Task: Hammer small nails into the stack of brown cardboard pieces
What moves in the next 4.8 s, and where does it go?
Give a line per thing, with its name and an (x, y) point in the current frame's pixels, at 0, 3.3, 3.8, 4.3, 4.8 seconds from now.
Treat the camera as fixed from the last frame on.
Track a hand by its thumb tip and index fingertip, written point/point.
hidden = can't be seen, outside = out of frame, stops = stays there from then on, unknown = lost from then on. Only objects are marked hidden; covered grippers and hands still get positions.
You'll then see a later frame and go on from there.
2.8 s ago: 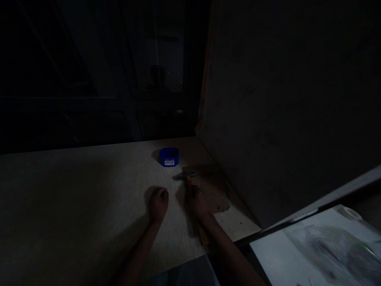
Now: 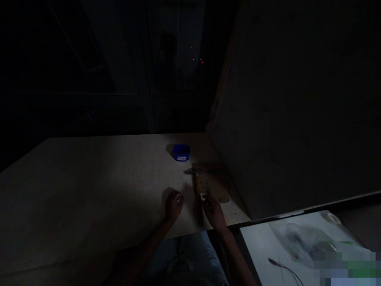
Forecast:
hammer with wooden handle: (198, 189) (113, 204) (107, 203) (106, 205) (111, 203)
perforated brown cardboard stack: (217, 188) hidden (83, 259) (85, 257) (82, 259)
wide brown cardboard piece: (209, 172) hidden (68, 248) (70, 248) (74, 245)
right hand: (204, 202)/(200, 198) (115, 205)/(113, 203) (105, 204)/(105, 204) (104, 206)/(103, 203) (109, 203)/(109, 200)

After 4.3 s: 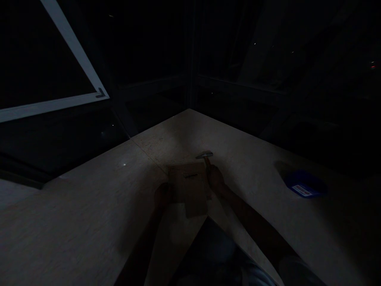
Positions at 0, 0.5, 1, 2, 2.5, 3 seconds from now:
left hand: (171, 185)/(171, 187) (167, 188)/(164, 183) (166, 187)/(163, 183) (194, 181)/(188, 165) (195, 182)/(191, 167) (196, 182)/(192, 169)
right hand: (208, 170)/(207, 167) (211, 171)/(210, 168) (212, 174)/(211, 170) (194, 177)/(192, 174) (197, 176)/(197, 163) unknown

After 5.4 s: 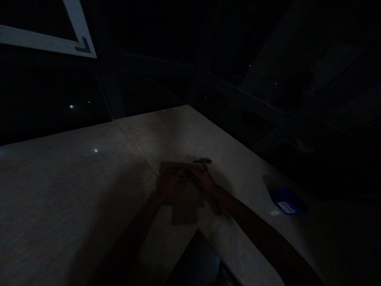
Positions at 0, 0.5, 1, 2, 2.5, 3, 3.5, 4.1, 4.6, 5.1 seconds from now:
right hand: (192, 177)/(185, 169) (191, 178)/(188, 163) (192, 176)/(186, 166) (192, 174)/(187, 175) (193, 178)/(186, 177) (199, 163)/(199, 159) unknown

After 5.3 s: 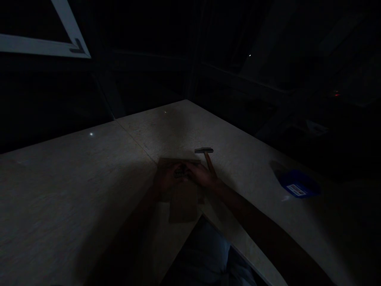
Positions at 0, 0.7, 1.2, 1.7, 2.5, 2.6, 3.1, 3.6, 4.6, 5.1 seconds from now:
right hand: (187, 173)/(179, 162) (186, 177)/(180, 177) (188, 178)/(179, 179) (187, 176)/(181, 178) (193, 152)/(194, 148) (196, 151)/(195, 151) (180, 178)/(178, 176) (184, 178)/(175, 167) (186, 178)/(175, 170) (183, 177)/(176, 167)

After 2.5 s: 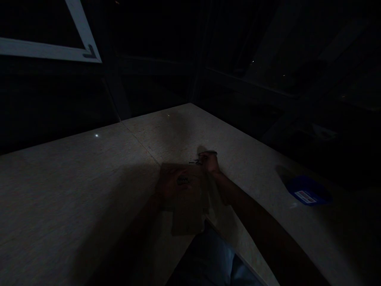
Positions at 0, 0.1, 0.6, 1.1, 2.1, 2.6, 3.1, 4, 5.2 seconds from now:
right hand: (196, 154)/(197, 151) (200, 153)/(198, 153) (183, 180)/(181, 178) (187, 181)/(178, 169) (189, 181)/(178, 172) (186, 180)/(179, 169) (194, 167)/(189, 158) (184, 177)/(182, 174) (200, 152)/(199, 154)

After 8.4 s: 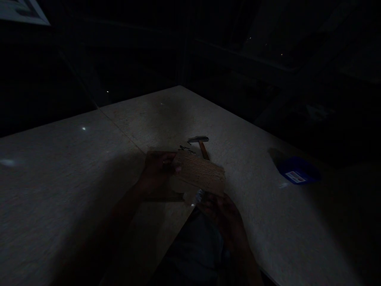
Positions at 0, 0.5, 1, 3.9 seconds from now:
perforated brown cardboard stack: (199, 174) (204, 173) (210, 184) (201, 171)
left hand: (183, 168)/(178, 157) (184, 175)/(178, 168) (190, 188)/(187, 175) (170, 160)/(169, 163)
right hand: (219, 199)/(217, 194) (223, 197)/(215, 194) (214, 197)/(208, 197) (202, 185)/(200, 187)

